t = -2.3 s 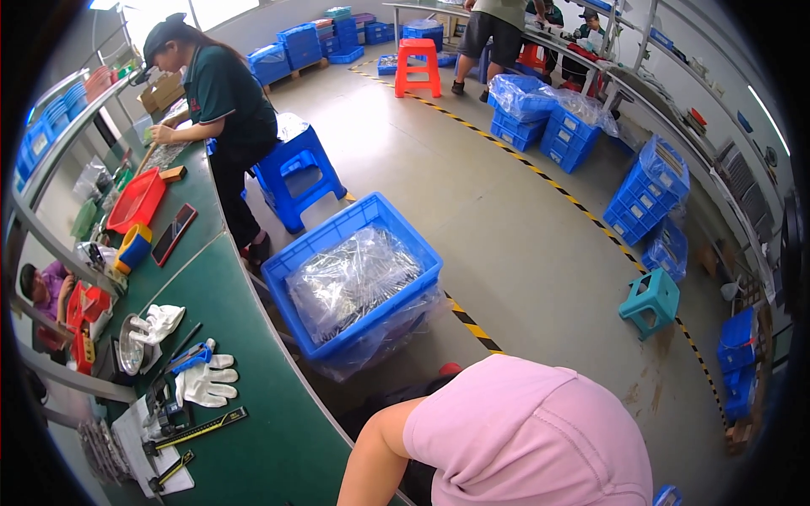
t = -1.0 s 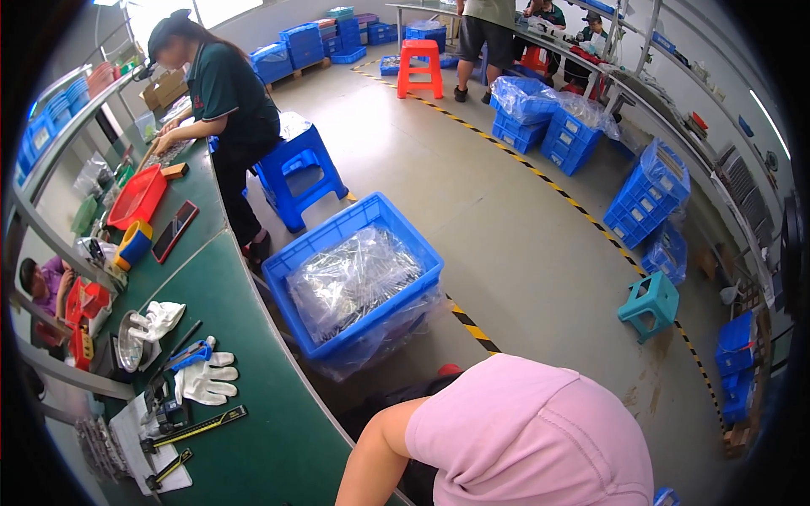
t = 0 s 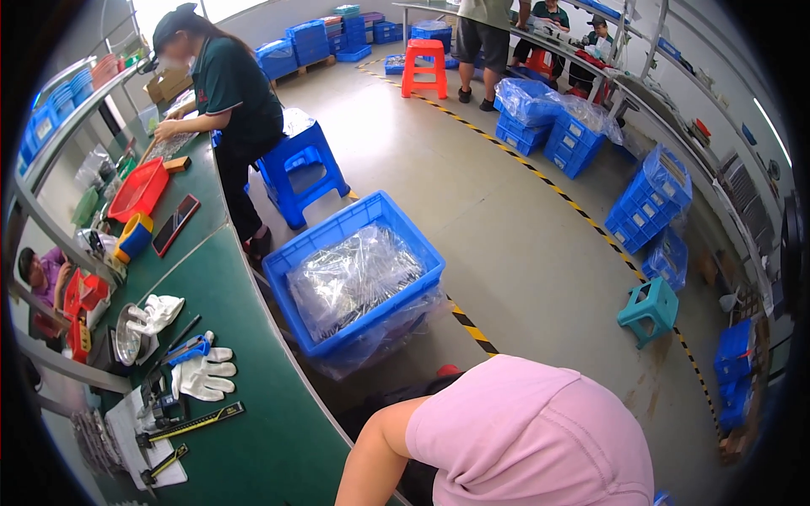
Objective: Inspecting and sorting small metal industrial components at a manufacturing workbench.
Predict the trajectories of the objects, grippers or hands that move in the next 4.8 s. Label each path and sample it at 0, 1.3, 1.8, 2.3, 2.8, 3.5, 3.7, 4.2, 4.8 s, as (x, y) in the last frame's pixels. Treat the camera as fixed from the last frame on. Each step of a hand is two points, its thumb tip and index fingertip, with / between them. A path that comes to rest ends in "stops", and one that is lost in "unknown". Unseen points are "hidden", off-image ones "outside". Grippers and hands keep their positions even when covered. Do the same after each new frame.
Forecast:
left hand: outside/(274, 497) outside outside outside outside outside outside outside outside

